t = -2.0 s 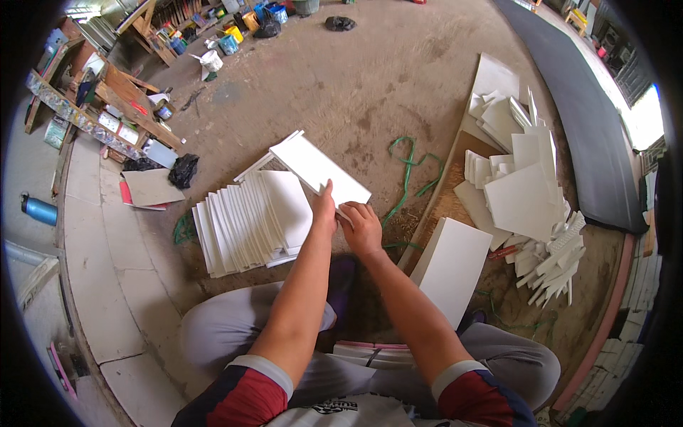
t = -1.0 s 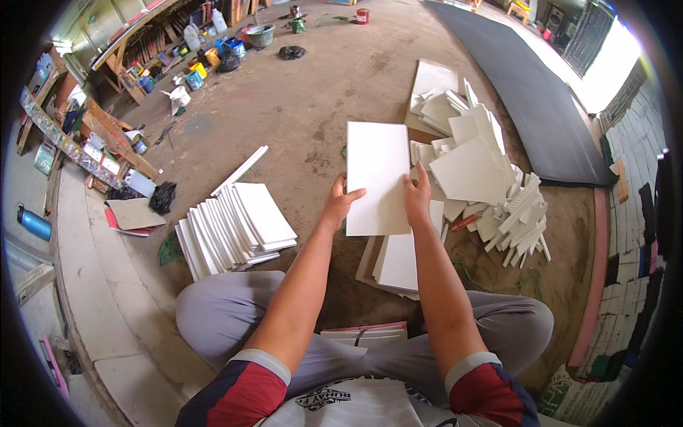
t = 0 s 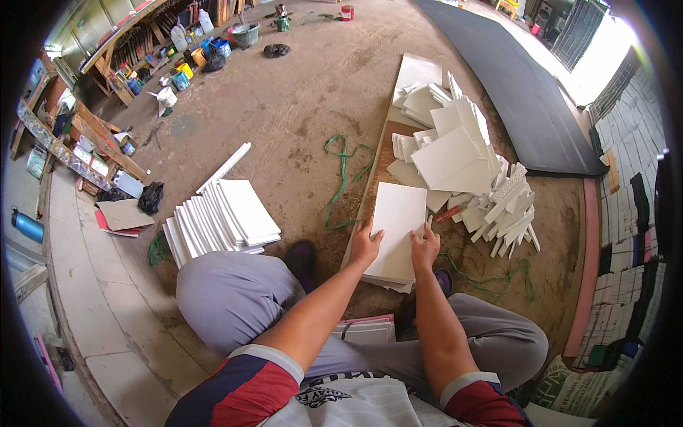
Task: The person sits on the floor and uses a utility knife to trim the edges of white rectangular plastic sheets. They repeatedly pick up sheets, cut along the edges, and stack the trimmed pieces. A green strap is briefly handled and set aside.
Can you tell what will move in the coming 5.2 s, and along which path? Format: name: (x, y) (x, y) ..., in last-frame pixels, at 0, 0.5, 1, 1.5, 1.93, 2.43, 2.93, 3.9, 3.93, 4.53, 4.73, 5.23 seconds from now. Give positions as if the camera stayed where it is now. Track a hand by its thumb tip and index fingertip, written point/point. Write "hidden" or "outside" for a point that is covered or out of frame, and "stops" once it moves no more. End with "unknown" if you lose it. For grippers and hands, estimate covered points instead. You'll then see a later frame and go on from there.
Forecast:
white rectangular plastic sheet: (249, 209) (249, 209) (249, 209) (247, 204) (248, 195) (303, 170) (309, 175) (398, 228) stops
left hand: (384, 231)/(371, 217) (384, 233)/(371, 219) (306, 206)/(292, 202) (266, 217)/(246, 221) (270, 211)/(252, 214) (288, 198)/(291, 194) (289, 194)/(294, 186) (387, 218)/(372, 206) (387, 219)/(372, 207) (386, 222)/(371, 211) stops
right hand: (412, 233)/(426, 223) (413, 235)/(428, 224) (327, 221)/(333, 203) (258, 252)/(258, 239) (265, 237)/(267, 230) (294, 186)/(298, 168) (320, 163)/(336, 143) (415, 217)/(431, 203) stops

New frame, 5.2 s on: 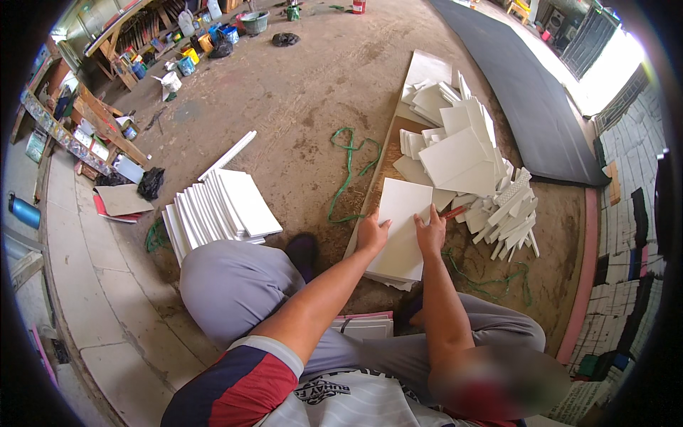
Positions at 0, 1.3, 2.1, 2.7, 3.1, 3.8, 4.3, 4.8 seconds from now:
white rectangular plastic sheet: (251, 202) (270, 192) (322, 166) (401, 219) (403, 227) (400, 227) (394, 231) (394, 231)
left hand: (391, 222)/(377, 209) (262, 195)/(262, 200) (299, 181)/(305, 180) (386, 207)/(375, 195) (390, 218)/(379, 206) (389, 219)/(378, 207) (305, 201)/(296, 202) (260, 219)/(241, 218)
right hand: (416, 217)/(434, 205) (272, 225)/(274, 208) (341, 145)/(358, 133) (427, 204)/(436, 196) (427, 212)/(436, 204) (424, 214)/(433, 208) (331, 209)/(336, 191) (284, 236)/(285, 219)

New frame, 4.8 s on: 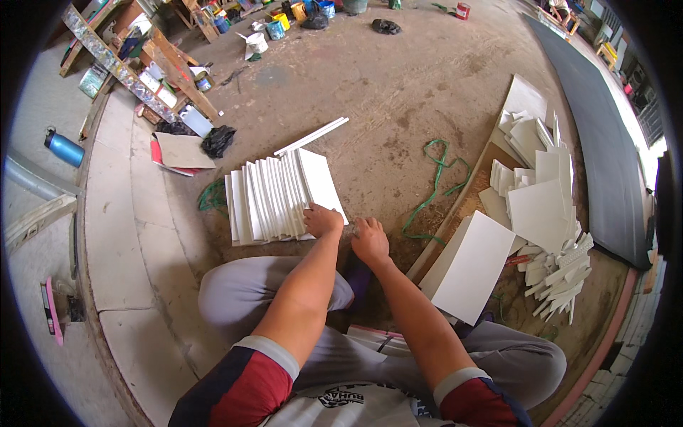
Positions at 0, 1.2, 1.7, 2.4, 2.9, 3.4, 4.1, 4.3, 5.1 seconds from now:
white rectangular plastic sheet: (322, 186) (459, 194) (480, 263) stops
white rectangular plastic sheet: hidden (317, 187) (317, 187) (317, 187) (317, 187) (317, 187) (385, 167) (380, 172) (480, 236)
left hand: (331, 212)/(311, 204) (424, 189)/(420, 174) (467, 244)/(459, 237) (462, 248)/(454, 241) (448, 231)/(438, 223) (340, 214)/(316, 203) (368, 195)/(371, 193) (367, 194)/(371, 189) (472, 228)/(464, 209)
right hand: (353, 237)/(359, 219) (479, 187)/(494, 176) (496, 252)/(514, 245) (490, 255)/(507, 248) (481, 240)/(501, 229) (356, 231)/(363, 211) (370, 195)/(382, 172) (389, 174)/(405, 159) (507, 235)/(522, 229)

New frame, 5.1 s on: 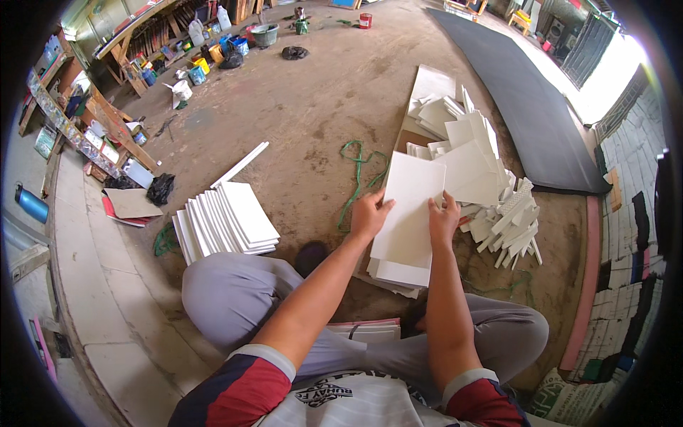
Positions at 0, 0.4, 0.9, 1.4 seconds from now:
white rectangular plastic sheet: (409, 209) (410, 228) stops
left hand: (394, 201)/(384, 188) (404, 226)/(391, 215) (400, 230)/(387, 219) (397, 226)/(383, 215)
right hand: (433, 199)/(446, 191) (432, 220)/(446, 210) stops

